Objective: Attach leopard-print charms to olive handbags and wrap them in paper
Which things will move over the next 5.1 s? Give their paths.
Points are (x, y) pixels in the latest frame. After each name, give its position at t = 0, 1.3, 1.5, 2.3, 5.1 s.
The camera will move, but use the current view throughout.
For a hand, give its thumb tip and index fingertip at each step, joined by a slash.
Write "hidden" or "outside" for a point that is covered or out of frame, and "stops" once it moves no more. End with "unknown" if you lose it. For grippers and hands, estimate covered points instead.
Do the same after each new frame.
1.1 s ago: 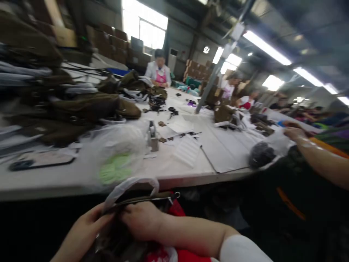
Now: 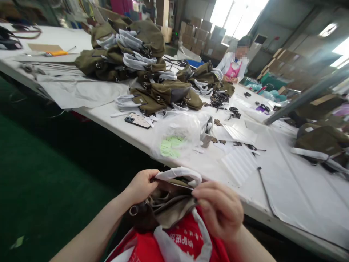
olive handbag with white-wrapped handles: (162, 205) (158, 196) (159, 200) (168, 205) hidden
left hand: (160, 182)/(164, 184) (160, 178)/(160, 178) (163, 177)/(163, 177) (174, 184)/(172, 185) unknown
right hand: (195, 191)/(187, 188) (179, 173)/(173, 176) (168, 191)/(164, 191) (175, 188)/(172, 186) unknown

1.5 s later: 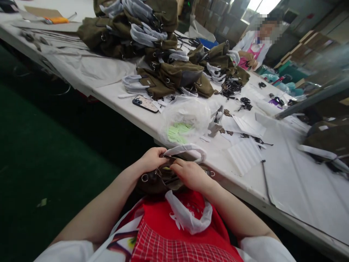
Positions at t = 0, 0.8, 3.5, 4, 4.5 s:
olive handbag with white-wrapped handles: (166, 180) (174, 185) hidden (215, 193) (212, 190)
left hand: (171, 160)/(171, 160) (182, 167)/(179, 168) unknown

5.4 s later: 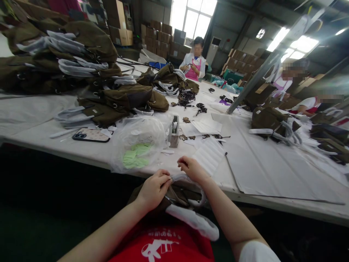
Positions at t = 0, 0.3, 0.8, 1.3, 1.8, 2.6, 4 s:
olive handbag with white-wrapped handles: (173, 199) (174, 197) (175, 199) (175, 200) (172, 199) (164, 202) (189, 183)
left hand: (171, 181)/(172, 186) (175, 175)/(177, 179) (174, 178)/(176, 184) (173, 180)/(174, 184) (167, 178)/(168, 183) (163, 176)/(165, 182) (180, 174)/(184, 176)
right hand: (180, 164)/(178, 164) (179, 170)/(173, 164) (203, 141)/(202, 142) (202, 132)/(203, 134) (182, 166)/(179, 168) (168, 185)/(168, 191) (206, 173)/(202, 180)

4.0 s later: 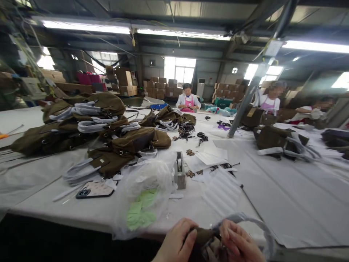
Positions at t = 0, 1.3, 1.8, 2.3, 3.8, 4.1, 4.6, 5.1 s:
olive handbag with white-wrapped handles: (208, 246) hidden hidden (221, 205) outside outside outside outside
coiled black shoulder strap: (203, 138) (208, 136) (206, 141) (202, 149) (193, 205) (189, 206) stops
coiled black shoulder strap: (201, 135) (204, 133) (203, 138) (201, 159) (191, 168) stops
left hand: (195, 232)/(200, 234) (208, 139)/(206, 135) (203, 145)/(202, 144) (197, 149)/(196, 150) (166, 229)/(164, 228) (161, 231)/(165, 224) (160, 229)/(165, 222) (160, 219)/(161, 217)

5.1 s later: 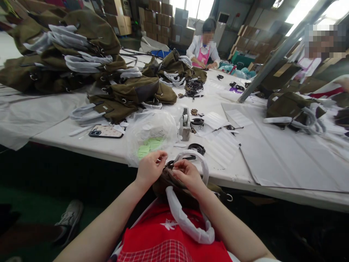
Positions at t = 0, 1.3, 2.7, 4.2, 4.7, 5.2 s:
olive handbag with white-wrapped handles: (177, 188) (181, 190) (189, 185) (185, 184) (182, 191) (179, 192)
coiled black shoulder strap: (196, 150) (197, 149) (197, 149) hidden (191, 119) (181, 163)
left hand: (167, 157)/(168, 156) (174, 171)/(176, 176) (180, 167)/(179, 173) (167, 195)/(176, 185) (165, 198)/(169, 191) (161, 199)/(168, 192)
right hand: (173, 172)/(175, 167) (175, 174)/(171, 173) (182, 171)/(179, 171) (191, 154)/(192, 149) (183, 139)/(184, 132) (184, 162)/(187, 169)

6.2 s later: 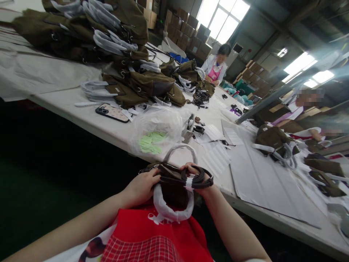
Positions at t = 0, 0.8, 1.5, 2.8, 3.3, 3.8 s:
olive handbag with white-wrapped handles: (172, 189) (173, 188) (173, 185) (149, 188) (144, 185) (151, 184)
coiled black shoulder strap: (195, 177) (191, 178) (175, 179) (147, 190) (148, 186) (149, 185)
left hand: (156, 185)/(164, 182) (158, 184)/(162, 184) (158, 186)/(162, 186) (127, 209)/(135, 208) (127, 204)/(135, 201) (129, 202)/(133, 202)
right hand: (187, 167)/(185, 169) (193, 186)/(189, 167) (187, 185)/(185, 183) (158, 199)/(155, 197) (163, 179)/(160, 176) (161, 186)/(157, 188)

